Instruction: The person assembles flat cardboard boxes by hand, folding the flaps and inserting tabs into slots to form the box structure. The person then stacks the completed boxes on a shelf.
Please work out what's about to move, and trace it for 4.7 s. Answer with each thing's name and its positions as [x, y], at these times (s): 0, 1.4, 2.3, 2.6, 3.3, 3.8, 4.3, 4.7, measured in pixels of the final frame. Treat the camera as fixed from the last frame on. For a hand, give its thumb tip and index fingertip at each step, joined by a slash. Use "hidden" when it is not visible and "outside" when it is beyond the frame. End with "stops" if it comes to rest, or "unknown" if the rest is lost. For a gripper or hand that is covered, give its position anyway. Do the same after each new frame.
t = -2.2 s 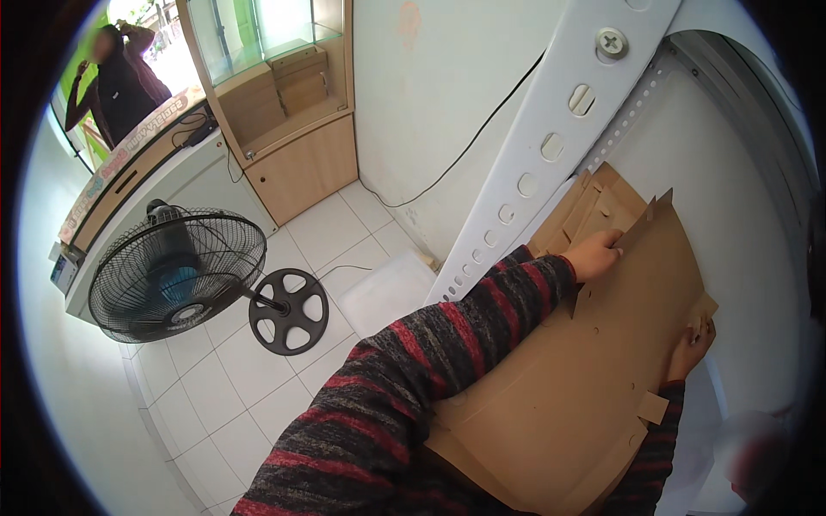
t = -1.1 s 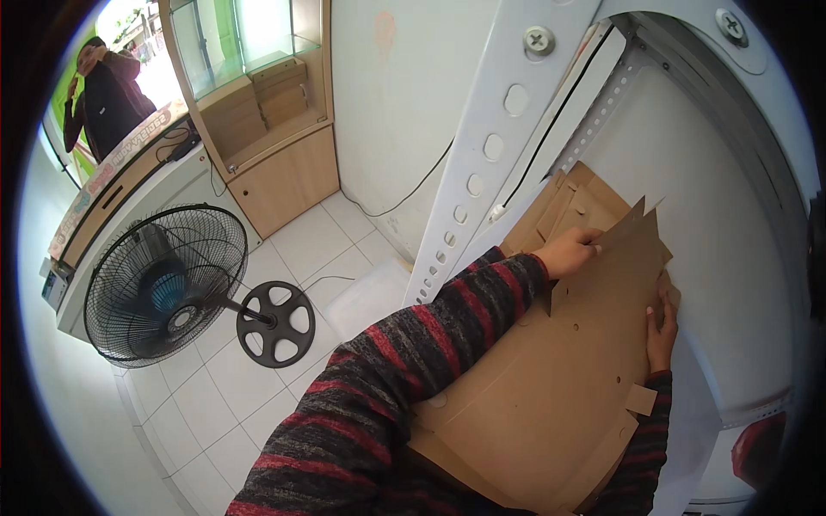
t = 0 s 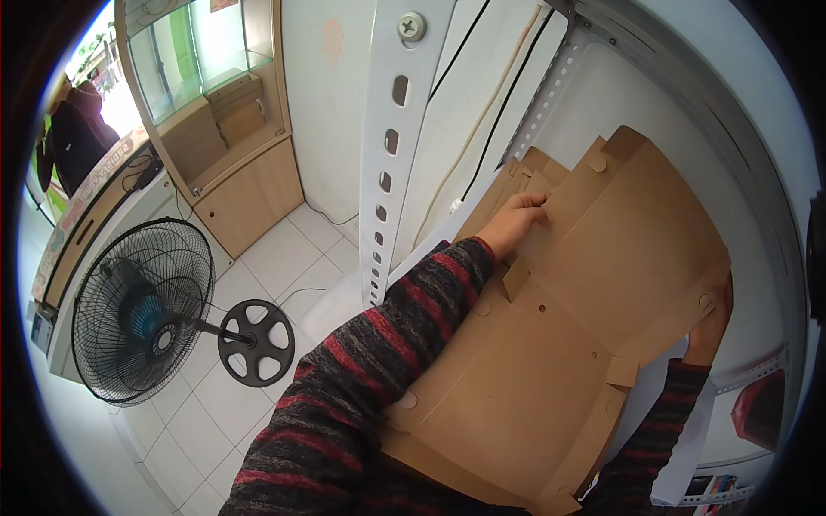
brown cardboard box: [561, 335] [561, 337] [549, 324] [553, 323] [557, 327] [563, 331] [552, 334] [545, 354]
left hand: [545, 215]/[558, 205] [573, 224]/[575, 237] [563, 224]/[550, 229] [564, 223]/[554, 226] [545, 194]/[550, 205] [574, 203]/[576, 194] [557, 227]/[557, 192] [522, 311]/[542, 271]
right hand: [722, 279]/[717, 255] [701, 268]/[713, 262] [656, 265]/[648, 256] [642, 263]/[641, 259] [639, 328]/[649, 299] [665, 179]/[681, 137] [631, 179]/[641, 143] [623, 390]/[645, 344]

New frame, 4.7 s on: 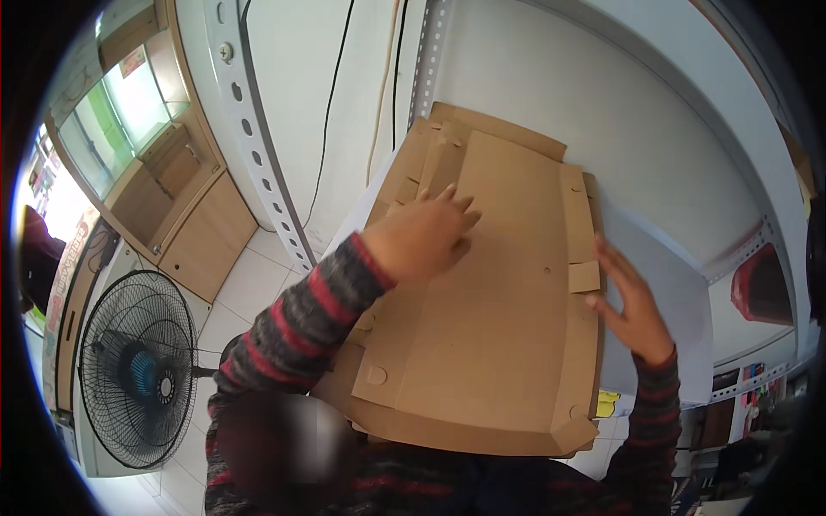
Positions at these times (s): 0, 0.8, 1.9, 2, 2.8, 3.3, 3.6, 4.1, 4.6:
brown cardboard box: [497, 284] [491, 288] [473, 288] [476, 288] [527, 263] [487, 261] [479, 259] [462, 269] [471, 262]
left hand: [459, 249]/[468, 207] [343, 379]/[372, 354] [364, 410]/[333, 334] [375, 408]/[347, 336] [409, 395]/[406, 342] [427, 373]/[414, 363] [435, 375]/[418, 365] [429, 391]/[420, 373] [439, 396]/[443, 376]
right hand: [593, 298]/[598, 246] [609, 360]/[602, 340] [568, 393]/[564, 371] [574, 376]/[569, 359] [579, 351]/[579, 342] [514, 357]/[519, 348] [485, 371]/[484, 368] [468, 380]/[471, 386] [474, 387]/[474, 385]

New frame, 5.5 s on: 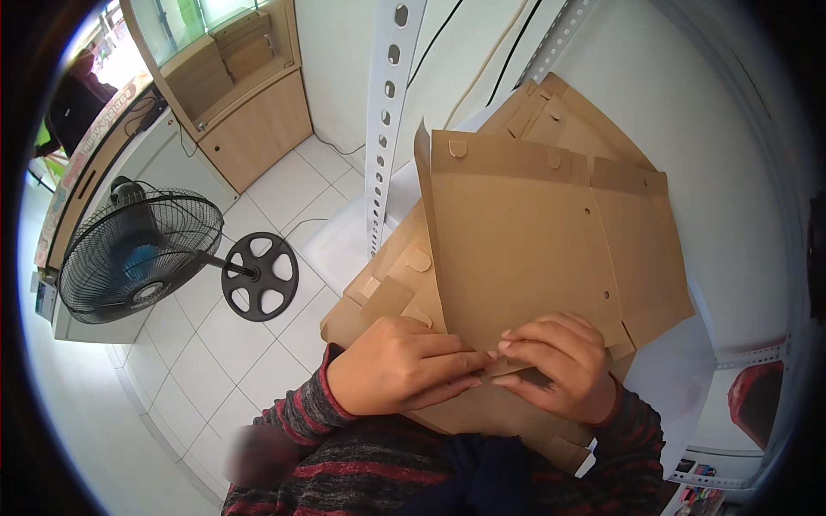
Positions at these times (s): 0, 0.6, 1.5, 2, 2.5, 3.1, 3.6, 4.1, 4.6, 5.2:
brown cardboard box: [555, 243] [552, 240] [555, 250] [558, 290] [557, 306] [547, 341] [544, 362] [540, 361] [539, 352] [542, 343]
left hand: [465, 382]/[492, 355] [468, 363]/[476, 349] [468, 374]/[476, 366] [421, 208]/[405, 175] [421, 218]/[423, 163] [433, 279]/[442, 243] [444, 288]/[445, 250] [445, 286]/[450, 248] [437, 278]/[448, 246] [433, 267]/[453, 240]
right hand: [506, 369]/[513, 349] [504, 361]/[517, 352] [497, 374]/[507, 363] [502, 200]/[492, 148] [487, 204]/[481, 194] [485, 272]/[481, 261] [483, 288]/[488, 289] [482, 289]/[494, 290] [479, 289]/[495, 291] [483, 279]/[497, 283]

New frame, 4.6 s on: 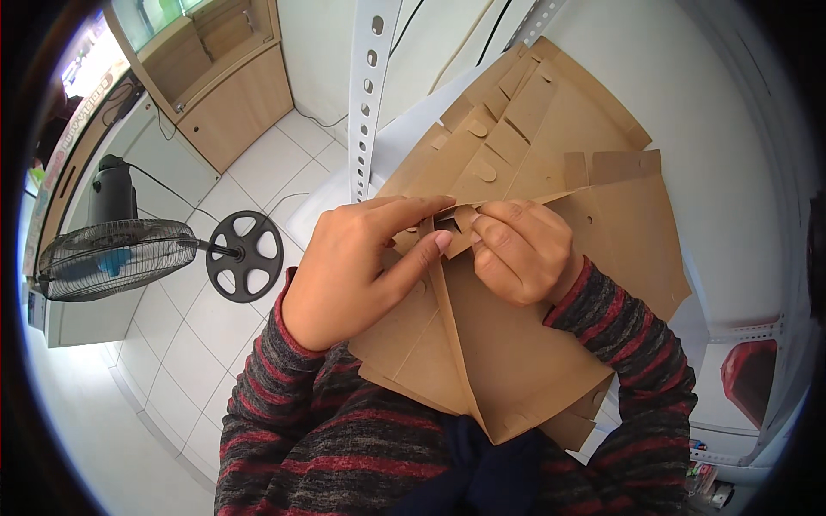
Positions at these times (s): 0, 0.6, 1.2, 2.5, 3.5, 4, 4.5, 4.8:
brown cardboard box: [542, 316] [545, 306] [545, 303] [546, 293] [553, 290] [569, 290] [587, 259] [570, 253]
left hand: [431, 236]/[441, 203] [426, 225]/[446, 196] [423, 228]/[448, 190] [427, 236]/[434, 215] [435, 196]/[422, 193] [446, 204]/[428, 196] [513, 132]/[508, 101] [516, 360]/[541, 325]
right hand: [476, 249]/[493, 250] [480, 239]/[495, 242] [482, 222]/[487, 218] [479, 209]/[477, 201] [617, 201]/[617, 144] [674, 340]/[694, 336] [669, 343]/[670, 324] [621, 371]/[647, 341]

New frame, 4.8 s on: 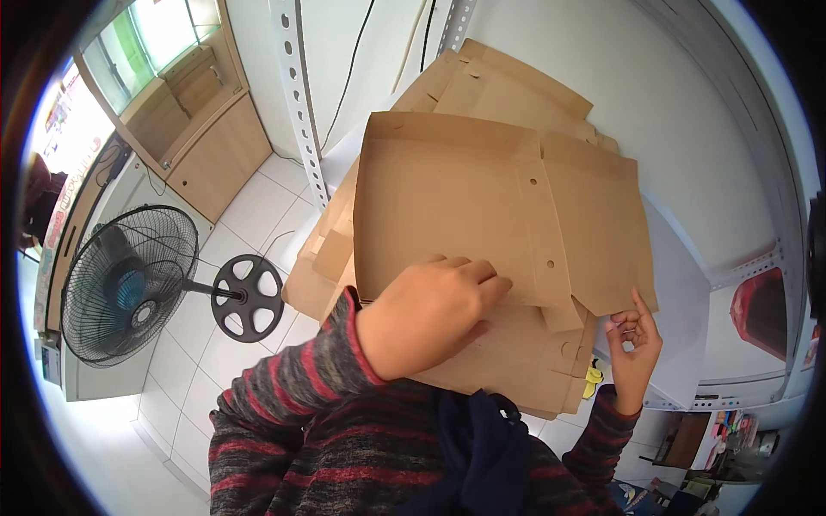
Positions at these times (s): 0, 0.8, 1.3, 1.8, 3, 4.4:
brown cardboard box: [516, 219] [520, 222] [552, 209] [555, 204] [520, 211] [506, 209]
left hand: [476, 322]/[492, 285] [475, 332]/[500, 318] [491, 323]/[503, 312] [521, 300]/[525, 290] [522, 290]/[518, 285] [521, 307]/[518, 300]
right hand: [606, 328]/[626, 292] [593, 303]/[597, 298] [555, 325]/[555, 317] [554, 317]/[552, 307] [545, 327]/[545, 320] [560, 311]/[555, 294]

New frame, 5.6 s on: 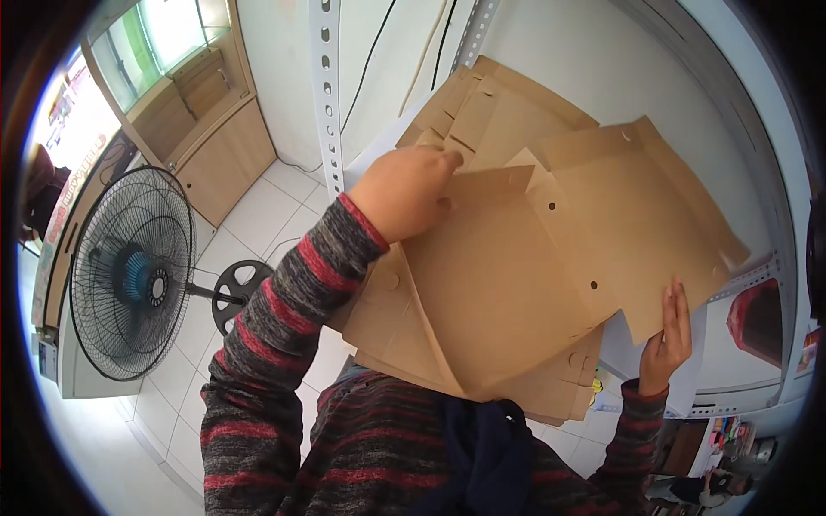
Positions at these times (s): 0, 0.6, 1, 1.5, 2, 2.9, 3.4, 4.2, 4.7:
brown cardboard box: [561, 252] [552, 231] [539, 234] [566, 227] [567, 198] [505, 206] [502, 209] [516, 218] [515, 218]
left hand: [440, 193]/[457, 160] [534, 365]/[536, 333] [408, 216]/[438, 174] [466, 156]/[480, 156] [550, 319]/[568, 303] [513, 295]/[507, 294] [502, 291]/[496, 287] [546, 298]/[536, 293] [550, 298]/[544, 291]
right hand: [668, 317]/[668, 285] [649, 182]/[625, 148] [618, 328]/[629, 291] [594, 388]/[598, 376] [679, 360]/[684, 342] [562, 316]/[564, 311] [574, 315]/[572, 310] [560, 330]/[561, 323] [562, 333]/[562, 323]

